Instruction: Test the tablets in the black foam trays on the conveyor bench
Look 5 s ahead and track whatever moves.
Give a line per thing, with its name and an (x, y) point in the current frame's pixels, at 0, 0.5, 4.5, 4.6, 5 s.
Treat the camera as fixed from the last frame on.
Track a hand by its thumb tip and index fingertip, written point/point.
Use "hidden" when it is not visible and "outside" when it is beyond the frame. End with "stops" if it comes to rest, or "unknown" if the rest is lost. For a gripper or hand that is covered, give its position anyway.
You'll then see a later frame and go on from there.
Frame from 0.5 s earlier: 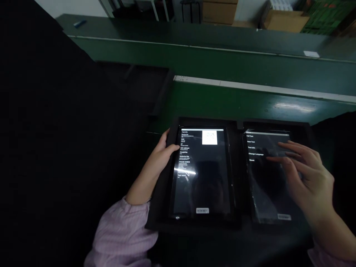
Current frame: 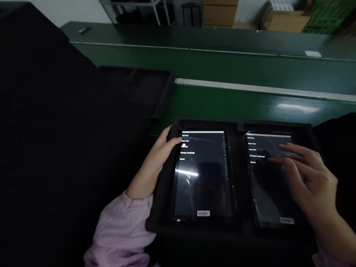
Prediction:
black foam tray holding two tablets: hidden hidden (241, 195) (249, 193) (246, 181)
right hand: (284, 159)/(270, 161) (282, 156)/(269, 145) outside outside (303, 156)/(301, 165)

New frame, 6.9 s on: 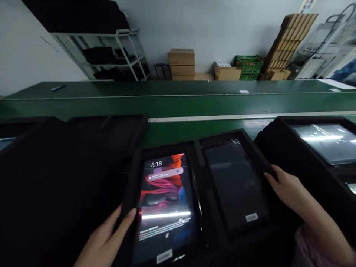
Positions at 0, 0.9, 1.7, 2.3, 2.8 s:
right hand: (262, 167)/(260, 163) (255, 180)/(244, 175) (257, 179)/(245, 168) (254, 213)/(242, 219) (253, 197)/(241, 194)

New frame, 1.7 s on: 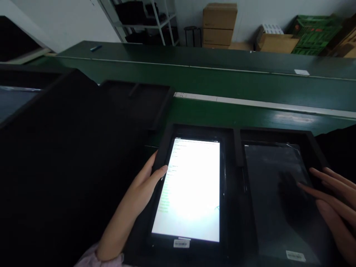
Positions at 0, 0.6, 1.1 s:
left hand: (166, 160)/(165, 149) (177, 189)/(157, 160) (194, 203)/(171, 164)
right hand: (314, 202)/(304, 185) (300, 243)/(279, 242) (299, 222)/(283, 213)

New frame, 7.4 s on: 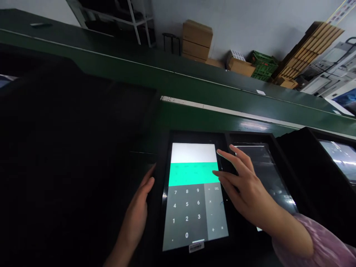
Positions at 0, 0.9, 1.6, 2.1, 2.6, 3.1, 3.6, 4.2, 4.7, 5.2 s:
left hand: (151, 172)/(156, 165) (171, 181)/(156, 160) (171, 179)/(156, 160) (165, 175)/(158, 161) (175, 149)/(165, 135) (182, 154)/(164, 131) (170, 149)/(163, 133) (169, 151)/(163, 133) (172, 152)/(162, 134) (180, 157)/(157, 132)
right hand: (223, 177)/(212, 174) (217, 179)/(209, 180) (215, 178)/(208, 179) (217, 178)/(206, 174) (259, 167)/(247, 161) (274, 164)/(260, 158) (268, 168)/(253, 163) (256, 180)/(240, 175) (255, 182)/(240, 177) (272, 170)/(257, 168)

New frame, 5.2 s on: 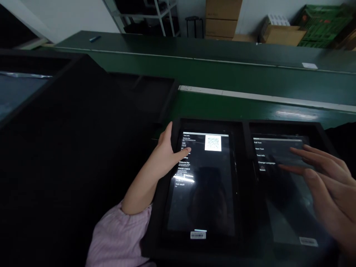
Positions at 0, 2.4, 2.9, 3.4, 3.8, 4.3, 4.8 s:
left hand: (190, 146)/(170, 121) (186, 139)/(175, 120) (188, 138)/(174, 121) (188, 138)/(174, 120) (182, 141)/(172, 121) (185, 143)/(172, 120) (183, 139)/(173, 120)
right hand: (306, 173)/(281, 167) (304, 166)/(280, 158) (284, 174)/(266, 168) (299, 163)/(278, 157) (299, 166)/(279, 159) (299, 166)/(280, 161) (300, 166)/(281, 162)

